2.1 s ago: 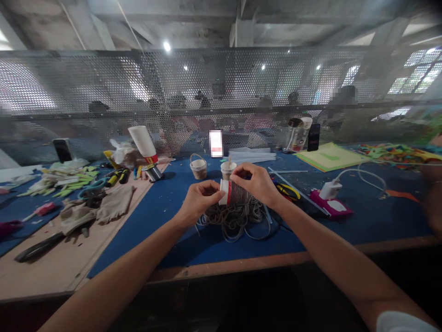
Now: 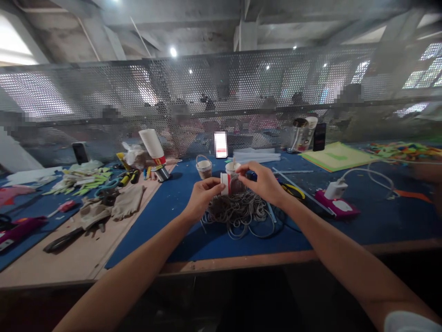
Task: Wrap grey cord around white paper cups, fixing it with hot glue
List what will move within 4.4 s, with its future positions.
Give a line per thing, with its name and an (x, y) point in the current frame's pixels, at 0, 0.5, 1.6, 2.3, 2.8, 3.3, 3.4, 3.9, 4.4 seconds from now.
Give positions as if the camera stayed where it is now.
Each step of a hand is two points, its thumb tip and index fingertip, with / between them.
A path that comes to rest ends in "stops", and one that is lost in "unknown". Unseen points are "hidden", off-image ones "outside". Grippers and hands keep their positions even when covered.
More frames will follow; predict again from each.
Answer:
white paper cup wrapped in grey cord: (231, 184) (226, 176) (225, 175) (225, 174) (225, 173) (222, 173) (222, 173) (220, 171) (219, 170)
blue hot glue gun: (252, 175) (252, 175) (267, 163) (254, 153) (254, 159) (251, 168) (254, 167) (245, 175) (244, 175)
left hand: (225, 186)/(226, 184) (220, 180)/(220, 178) (220, 180)/(220, 177) (220, 180)/(220, 178) (220, 179)/(219, 177) stops
right hand: (242, 177)/(237, 172) (257, 167)/(255, 168) (273, 168)/(277, 176) (259, 166)/(265, 159) (253, 172)/(254, 172) (249, 179)/(247, 179) (248, 178)/(247, 179) (242, 185)/(244, 185) (242, 186)/(245, 186)

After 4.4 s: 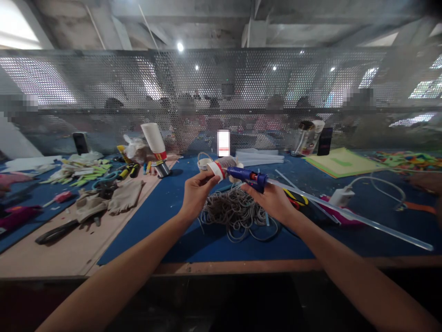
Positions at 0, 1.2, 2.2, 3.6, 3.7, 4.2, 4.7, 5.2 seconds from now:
white paper cup wrapped in grey cord: (222, 169) (221, 168) (220, 167) (225, 175) stops
blue hot glue gun: (249, 176) (248, 176) (247, 178) (264, 163) (265, 163) (267, 174) (266, 177) (275, 179)
right hand: (244, 188)/(247, 187) (245, 187)/(246, 184) (244, 188)/(248, 186) (264, 172)/(265, 174) (265, 172)/(267, 175) (269, 177)/(275, 184) (271, 177)/(276, 180) (243, 188)/(243, 180)

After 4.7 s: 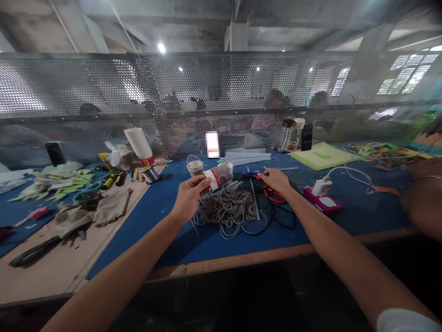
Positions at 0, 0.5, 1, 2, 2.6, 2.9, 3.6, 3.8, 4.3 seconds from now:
white paper cup wrapped in grey cord: (217, 176) (217, 174) (218, 175) (225, 185) (227, 187) (227, 187) (228, 189) stops
left hand: (212, 180)/(212, 178) (212, 179)/(212, 176) (214, 182)/(215, 178) (221, 190)/(223, 187) (223, 192)/(224, 192) stops
right hand: (259, 174)/(264, 176) (232, 187)/(233, 179) (230, 183)/(230, 184) (232, 179)/(229, 178) (233, 177)/(230, 177) stops

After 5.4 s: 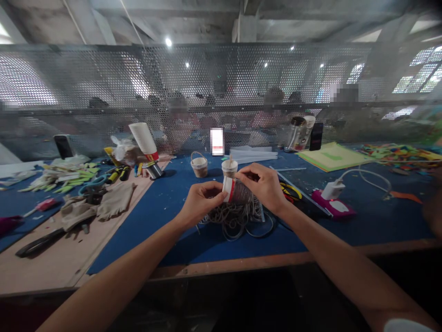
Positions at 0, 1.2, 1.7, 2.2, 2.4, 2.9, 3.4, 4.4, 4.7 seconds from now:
white paper cup wrapped in grey cord: (235, 192) (238, 195) (234, 186) (230, 184) (229, 185) (230, 190) (220, 174) stops
blue hot glue gun: hidden hidden hidden hidden hidden hidden hidden (263, 164) (262, 150)
grey cord: (231, 215) (232, 217) (231, 212) (231, 211) (231, 211) (231, 212) (230, 206) stops
left hand: (229, 194)/(230, 194) (230, 196)/(230, 196) (226, 190)/(225, 188) (217, 180)/(221, 182) (218, 179)/(222, 183) (228, 190)/(225, 193) (214, 178)/(215, 179) stops
right hand: (239, 174)/(239, 177) (239, 177)/(239, 180) (249, 165)/(240, 170) (240, 179)/(238, 172) (238, 185)/(235, 172) (239, 183)/(237, 182) (245, 178)/(243, 184) (272, 165)/(272, 173) (266, 157)/(266, 160)

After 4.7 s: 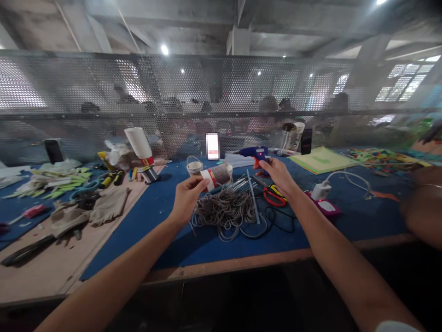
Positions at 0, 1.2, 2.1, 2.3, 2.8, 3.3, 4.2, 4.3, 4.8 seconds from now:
blue hot glue gun: (255, 154) (243, 170) (236, 175) (236, 176) (236, 177) (236, 177) stops
right hand: (259, 161)/(259, 163) (235, 181)/(235, 178) (233, 187)/(241, 186) stops

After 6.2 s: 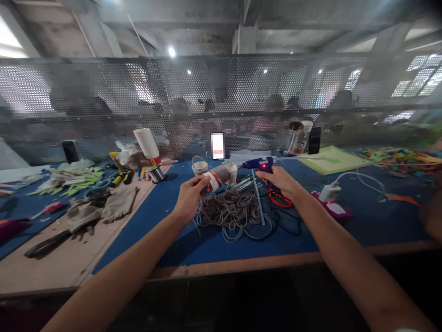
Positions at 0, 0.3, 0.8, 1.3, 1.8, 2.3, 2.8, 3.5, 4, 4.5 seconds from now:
white paper cup wrapped in grey cord: (217, 178) (218, 178) (221, 180) (221, 177) (223, 177) (227, 185) (233, 190) (235, 193) stops
blue hot glue gun: (260, 165) (261, 171) (262, 177) (257, 178) stops
grey cord: (229, 208) (229, 208) (229, 208) (229, 209) (230, 207) (232, 210) (231, 214) (231, 216) stops
left hand: (212, 177)/(211, 181) (212, 178)/(212, 181) (215, 180)/(215, 185) (216, 181)/(217, 180) (220, 185)/(219, 183) (226, 193)/(226, 192) (227, 196)/(228, 197) stops
right hand: (256, 173)/(260, 177) (258, 176)/(263, 182) (264, 176)/(273, 181) (233, 196)/(232, 187) (242, 183)/(241, 182) (242, 178)/(240, 178) stops

